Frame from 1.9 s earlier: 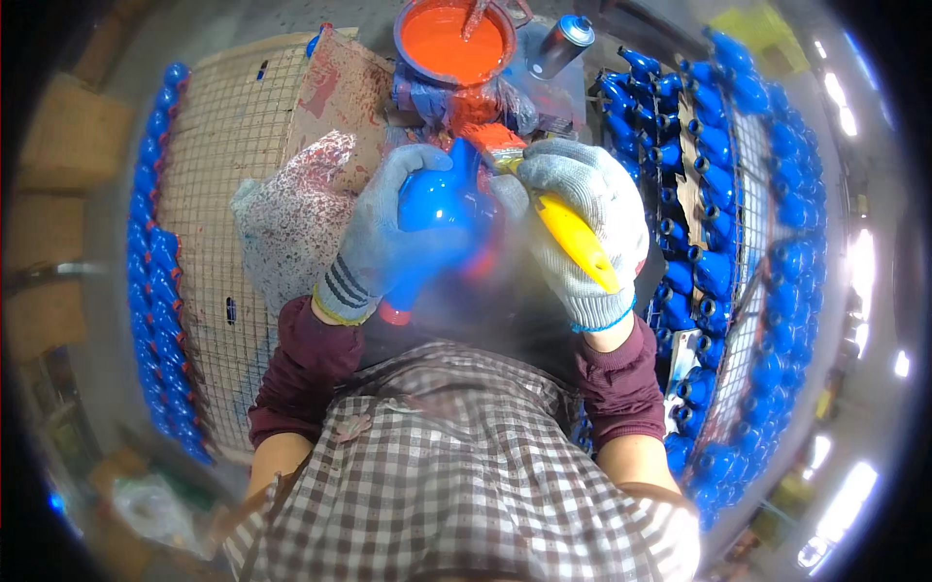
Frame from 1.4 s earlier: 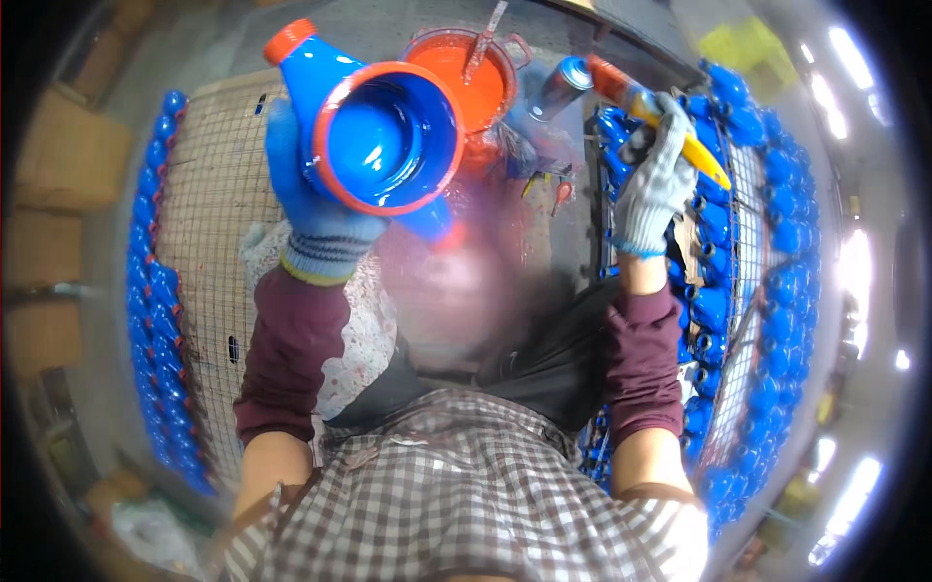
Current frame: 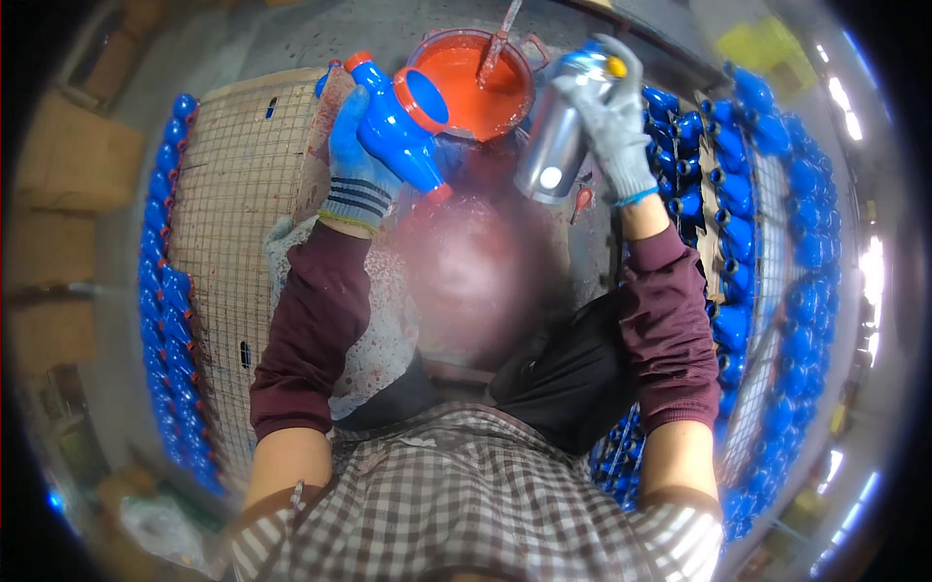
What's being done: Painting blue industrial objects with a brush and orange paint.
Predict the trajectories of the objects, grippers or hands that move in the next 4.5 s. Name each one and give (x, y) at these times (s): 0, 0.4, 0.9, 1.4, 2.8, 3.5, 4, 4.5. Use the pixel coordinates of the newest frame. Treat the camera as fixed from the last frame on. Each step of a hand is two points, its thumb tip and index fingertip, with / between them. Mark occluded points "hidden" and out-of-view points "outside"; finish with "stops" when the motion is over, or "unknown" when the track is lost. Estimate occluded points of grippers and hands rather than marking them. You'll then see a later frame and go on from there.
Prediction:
yellow-handled paintbrush: (615, 65) (634, 85) (642, 79) (668, 143) (774, 122) (743, 266) (538, 137) (552, 165)
blue three-port metal casting: (398, 128) (370, 119) (305, 119) (205, 235) hidden (177, 258) stops
blue three-port metal casting: (769, 132) (769, 132) hidden hidden (771, 138) (610, 396) (390, 241) (372, 242)
blue spray paint can: (564, 128) (584, 100) (571, 97) (583, 99) stops
left hand: (359, 88)/(390, 78) (321, 97)/(380, 76) (270, 126)/(324, 92) (202, 225)/(198, 216) (208, 309)/(193, 297) (534, 412)/(608, 305) (311, 238)/(397, 204) (300, 235)/(397, 203)
right hand: (559, 83)/(600, 43) (580, 90)/(622, 74) (579, 83)/(627, 69) (626, 154)/(649, 137) (736, 113)/(758, 110) (713, 361)/(750, 324) (533, 128)/(528, 122) (575, 162)/(558, 166)

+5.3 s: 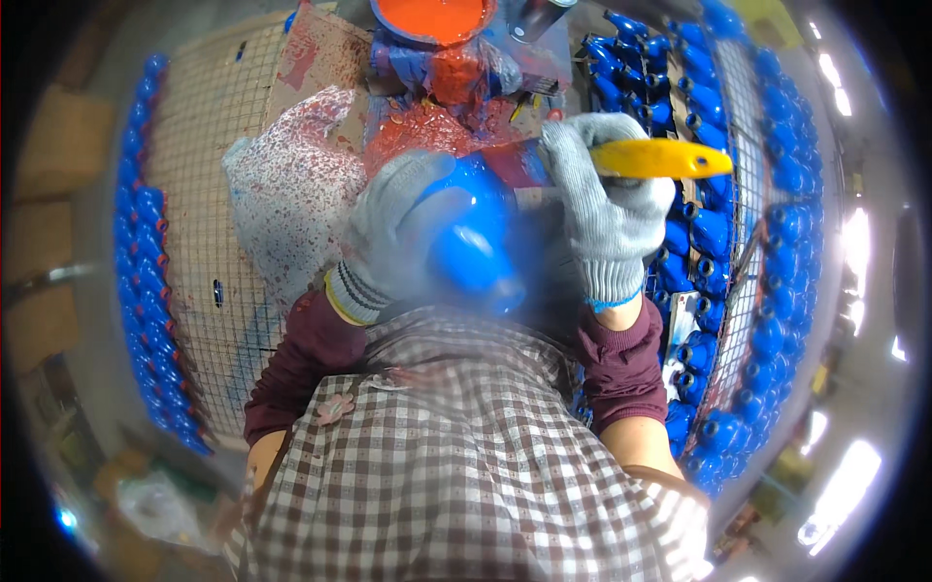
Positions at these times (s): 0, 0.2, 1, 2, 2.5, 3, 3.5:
yellow-handled paintbrush: (604, 160) (588, 215) (572, 167) (582, 162) (497, 122) (597, 91) (585, 126)
blue three-port metal casting: (466, 233) (444, 198) (394, 207) (432, 227) (476, 232) stops
left hand: (490, 262)/(467, 188) (482, 226)/(428, 156) (389, 193)/(430, 166) (421, 229)/(431, 173) (405, 203)/(442, 204) (487, 269)/(514, 206) (470, 258)/(500, 207)
right hand: (542, 138)/(560, 136) (537, 184)/(560, 186) (579, 175)/(585, 152) (565, 157)/(581, 146) (518, 129)/(485, 128) (564, 87)/(565, 90) (537, 127)/(556, 128)

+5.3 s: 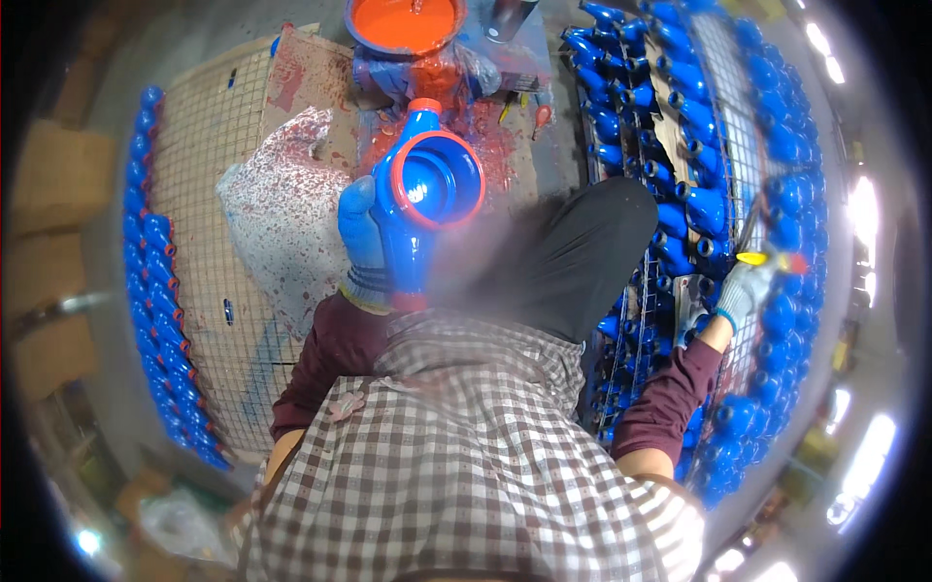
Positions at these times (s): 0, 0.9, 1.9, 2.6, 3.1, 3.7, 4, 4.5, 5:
yellow-handled paintbrush: (772, 260) (766, 246) (706, 266) (551, 235) (562, 233) (764, 179) (748, 195) (569, 200) (535, 104)
blue three-port metal casting: (422, 196) (387, 194) (385, 186) (366, 198) (386, 192) (389, 196) (410, 195) (403, 181) (163, 150)
dark paint-stained hand tool: (748, 227) hidden (699, 207) (458, 204) (474, 195) (589, 197) (654, 202) (754, 217) hidden
left hand: (366, 176)/(416, 151) (328, 185)/(373, 149) (335, 195)/(373, 140) (368, 251)/(333, 154) (382, 246)/(363, 175) (319, 198)/(372, 158) (336, 177)/(403, 156) (317, 166)/(387, 138) (164, 152)/(184, 126)
right hand: (754, 249)/(764, 246) (749, 254)/(754, 239) (668, 262)/(695, 257) (503, 273)/(525, 262) (517, 263)/(537, 255) (749, 187)/(751, 175) (736, 184)/(744, 165) (550, 220)/(549, 190) (541, 128)/(540, 82)

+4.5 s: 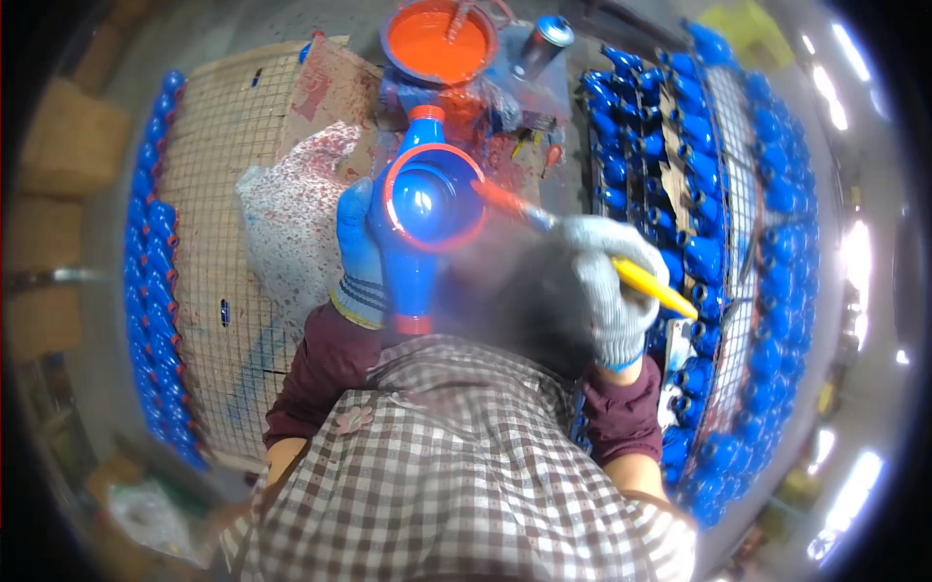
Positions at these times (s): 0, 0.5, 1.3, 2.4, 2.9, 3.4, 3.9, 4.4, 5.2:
yellow-handled paintbrush: (585, 247) (560, 153) (466, 159) (765, 78) (631, 92) (512, 169) (507, 122) (542, 156) (513, 102)
blue three-port metal casting: (425, 211) (237, 139) hidden hidden (165, 184) stops
blue three-port metal casting: (709, 44) hidden hidden (730, 51) (554, 165) (410, 140) (399, 156) (375, 158) (352, 131)
left hand: (340, 185)/(410, 166) (186, 144)/(206, 121) (327, 108)/(312, 97) unknown
right hand: (566, 264)/(568, 236) (562, 176)/(567, 133) (467, 164)/(470, 146) (729, 58)/(744, 61) (609, 114)/(594, 86) (471, 173)/(493, 164) (480, 125)/(492, 125) (592, 159)/(552, 143) (516, 94)/(513, 90)

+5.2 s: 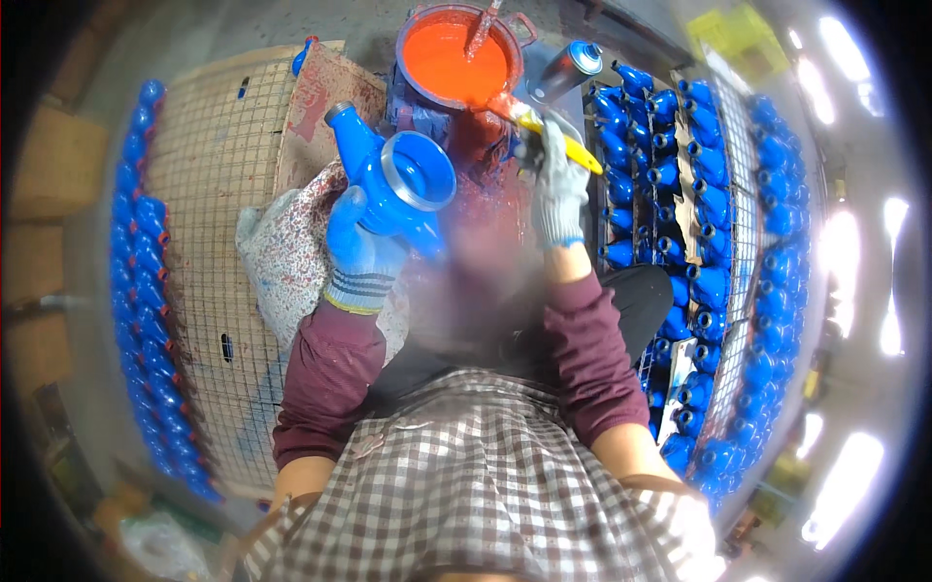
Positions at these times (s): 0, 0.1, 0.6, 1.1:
yellow-handled paintbrush: (545, 134) (528, 114) (528, 117) (632, 236)
blue three-port metal casting: (390, 180) (387, 181) (365, 203) (501, 314)
left hand: (344, 188)/(387, 152) (326, 185)/(383, 151) (302, 194)/(388, 159) (515, 330)/(490, 271)
right hand: (551, 127)/(544, 119) (535, 106)/(529, 103) (534, 109)/(525, 113) (599, 223)/(609, 209)

